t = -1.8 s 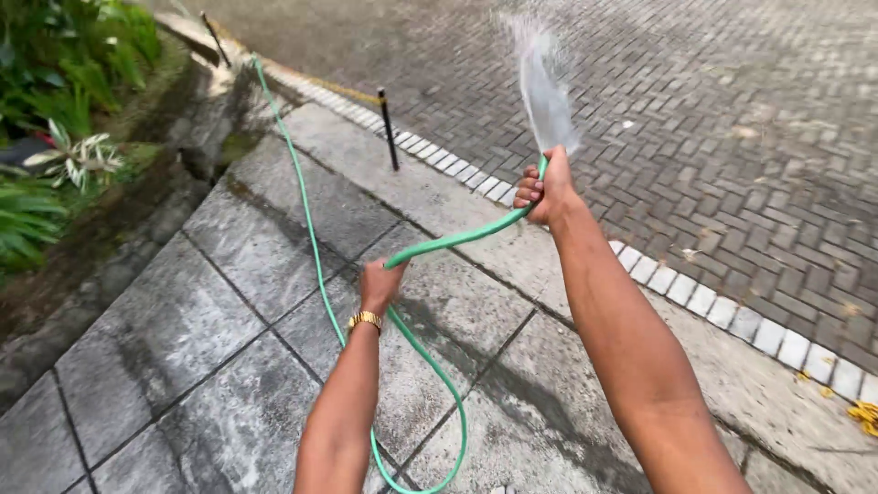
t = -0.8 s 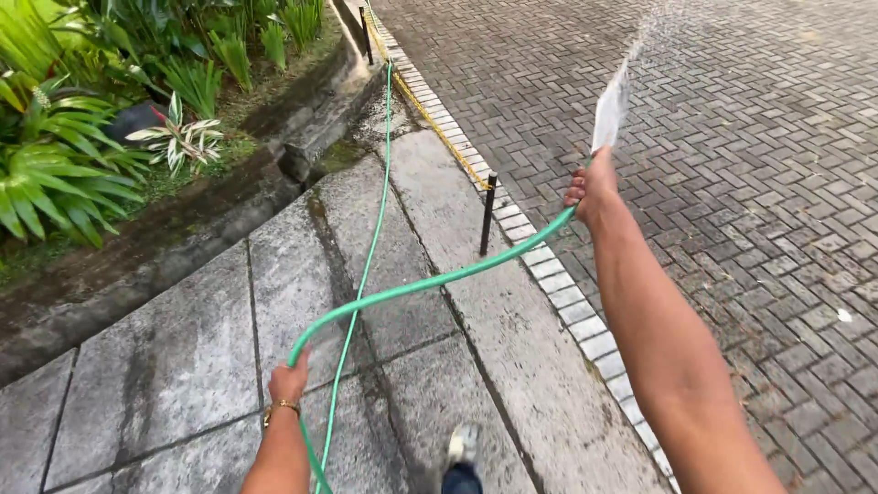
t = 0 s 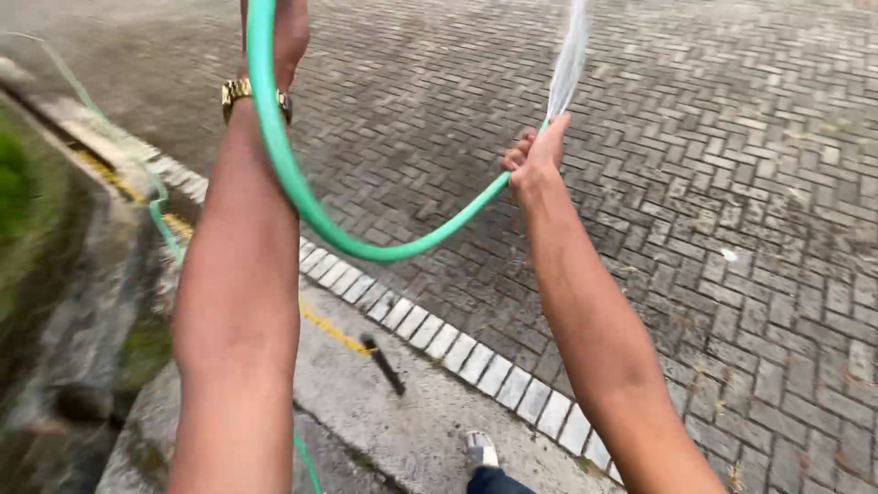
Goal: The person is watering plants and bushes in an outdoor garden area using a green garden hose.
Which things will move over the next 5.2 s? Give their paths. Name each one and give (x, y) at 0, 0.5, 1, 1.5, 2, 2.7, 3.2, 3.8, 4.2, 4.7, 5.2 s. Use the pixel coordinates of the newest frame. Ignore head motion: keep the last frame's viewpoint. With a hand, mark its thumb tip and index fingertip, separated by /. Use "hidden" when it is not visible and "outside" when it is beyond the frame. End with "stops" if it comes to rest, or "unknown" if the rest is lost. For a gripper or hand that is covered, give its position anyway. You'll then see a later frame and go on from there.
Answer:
green garden hose: (384, 254) (451, 201) (500, 164) (636, 52) outside outside outside outside outside outside outside
left hand: (304, 56)/(279, 35) (460, 68)/(467, 69) (518, 69)/(518, 82) (545, 118)/(528, 136) outside outside outside outside outside outside outside
right hand: (566, 112)/(537, 139) (497, 86)/(488, 116) (522, 55)/(510, 77) outside outside outside outside outside outside outside outside

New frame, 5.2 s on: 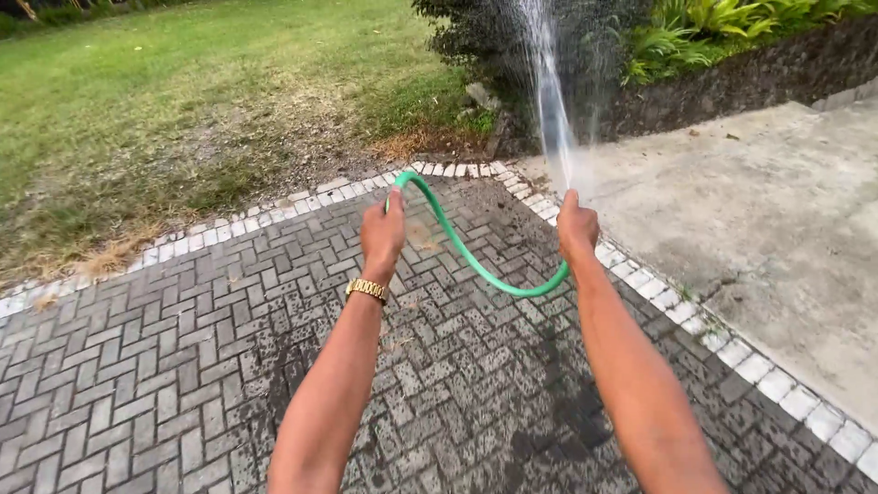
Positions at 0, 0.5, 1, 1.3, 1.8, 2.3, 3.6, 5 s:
green garden hose: (466, 255) (455, 164) (455, 103) (454, 84) (371, 98) (256, 166) (330, 131) (435, 62)
left hand: (397, 186)/(400, 217) (407, 94)/(408, 123) (427, 40)/(428, 66) (426, 28)/(427, 52) (324, 71)/(329, 90) (181, 151)/(206, 171) (287, 25)/(295, 48) (405, 33)/(409, 47)
right hand: (571, 190)/(563, 217) (533, 111)/(523, 143) (514, 68)/(508, 94) (502, 47)/(499, 72) (403, 52)/(404, 70) (229, 117)/(242, 125) (323, 104)/(325, 105) (471, 20)/(477, 39)

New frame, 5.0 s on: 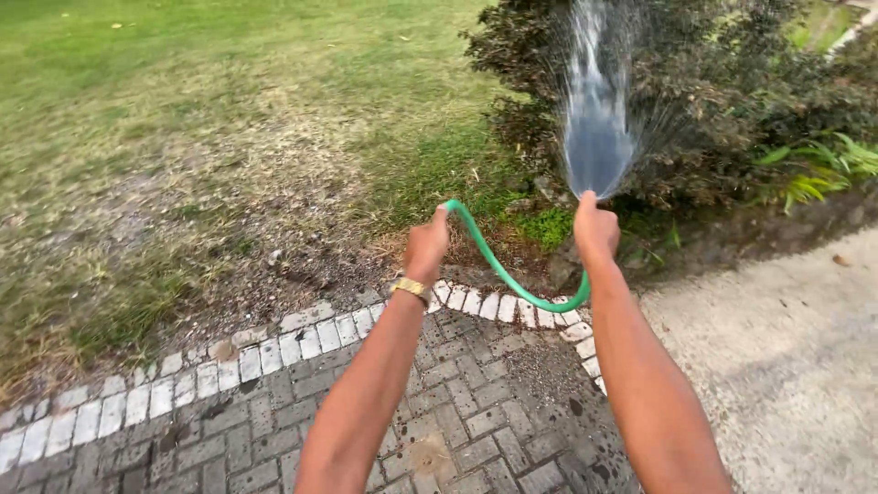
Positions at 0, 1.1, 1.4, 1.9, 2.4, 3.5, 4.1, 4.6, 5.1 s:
green garden hose: (499, 270) (505, 273) (542, 293) (625, 279) (651, 198) (653, 204) (648, 220) (609, 244) (612, 258)
left hand: (440, 207)/(446, 240) (441, 175)/(457, 207) (530, 160)/(538, 202) (603, 146)/(602, 185) (640, 81)/(640, 111) (595, 144)/(595, 169) (575, 163)/(579, 193) (545, 181)/(550, 212) (529, 171)/(533, 204)
right hand: (592, 191)/(593, 219) (656, 199)/(628, 238) (701, 214)/(674, 249) (786, 243)/(756, 273) (774, 191)/(744, 213) (753, 153)/(733, 185) (760, 130)/(739, 168) (713, 154)/(693, 197) (715, 162)/(706, 204)

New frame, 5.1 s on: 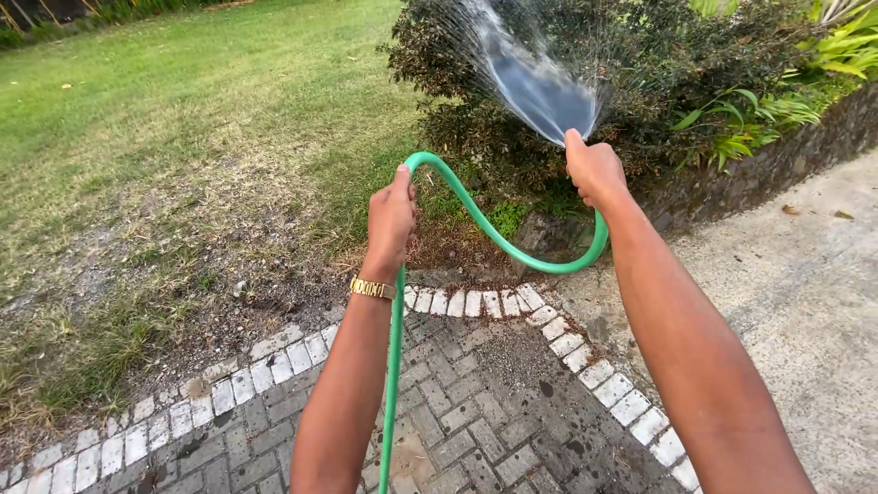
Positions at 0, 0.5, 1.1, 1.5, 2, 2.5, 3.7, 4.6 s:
green garden hose: (497, 237) (546, 259) (623, 283) (660, 275) (661, 272) (662, 259) (659, 264) (669, 276)
left hand: (402, 168)/(414, 197) (451, 185)/(459, 214) (536, 196)/(535, 225) (579, 188)/(577, 219) (589, 187)/(585, 220) (600, 178)/(595, 211) (617, 173)/(611, 209) (643, 175)/(639, 207)
right hand: (572, 135)/(574, 175) (615, 161)/(624, 195) (691, 206)/(707, 242) (753, 189)/(753, 231) (730, 192)/(740, 222) (752, 174)/(748, 209) (771, 169)/(754, 204) (780, 183)/(759, 214)

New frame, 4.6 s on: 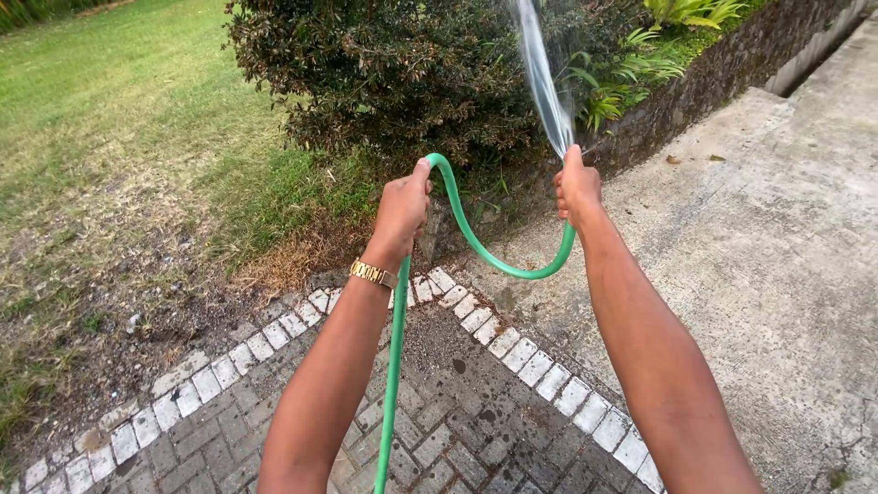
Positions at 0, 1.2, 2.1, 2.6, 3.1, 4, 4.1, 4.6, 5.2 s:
green garden hose: (483, 251) (458, 205) (523, 206) (530, 204) (531, 210) (570, 228) (571, 228) (574, 236) (560, 250)
left hand: (424, 159)/(429, 191) (398, 119)/(404, 149) (478, 108)/(480, 139) (480, 122)/(482, 150) (488, 130)/(491, 159) (528, 149)/(526, 176) (527, 149)/(526, 176) (524, 152)/(523, 180) (510, 166)/(509, 192)
right hand: (574, 148)/(562, 179) (520, 111)/(516, 144) (607, 120)/(598, 151) (625, 122)/(611, 149) (628, 125)/(614, 161) (686, 141)/(668, 177) (687, 145)/(669, 180) (701, 153)/(680, 185) (669, 177)/(657, 207)

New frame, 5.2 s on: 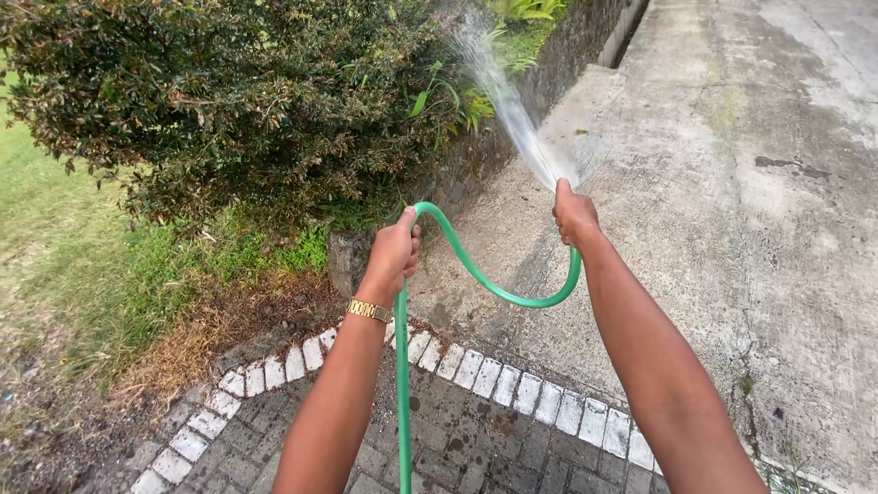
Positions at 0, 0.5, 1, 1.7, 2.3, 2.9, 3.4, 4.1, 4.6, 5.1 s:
green garden hose: (483, 280) (451, 303) (429, 361) (386, 402) (357, 387) (336, 385) (370, 399) (436, 356) (488, 309) (502, 280)
left hand: (409, 208)/(415, 235) (371, 253)/(382, 276) (348, 334)/(365, 355) (316, 365)/(337, 385) (288, 372)/(314, 390) (269, 379)/(297, 395) (304, 375)/(322, 397) (380, 325)/(393, 351) (431, 282)/(444, 306) (441, 265)/(454, 290)
right hand: (561, 182)/(559, 212) (533, 209)/(529, 238) (488, 259)/(489, 288) (413, 317)/(423, 329) (372, 326)/(387, 345) (361, 327)/(375, 342) (391, 340)/(411, 358) (456, 304)/(471, 316) (501, 261)/(518, 278) (521, 220)/(538, 236)

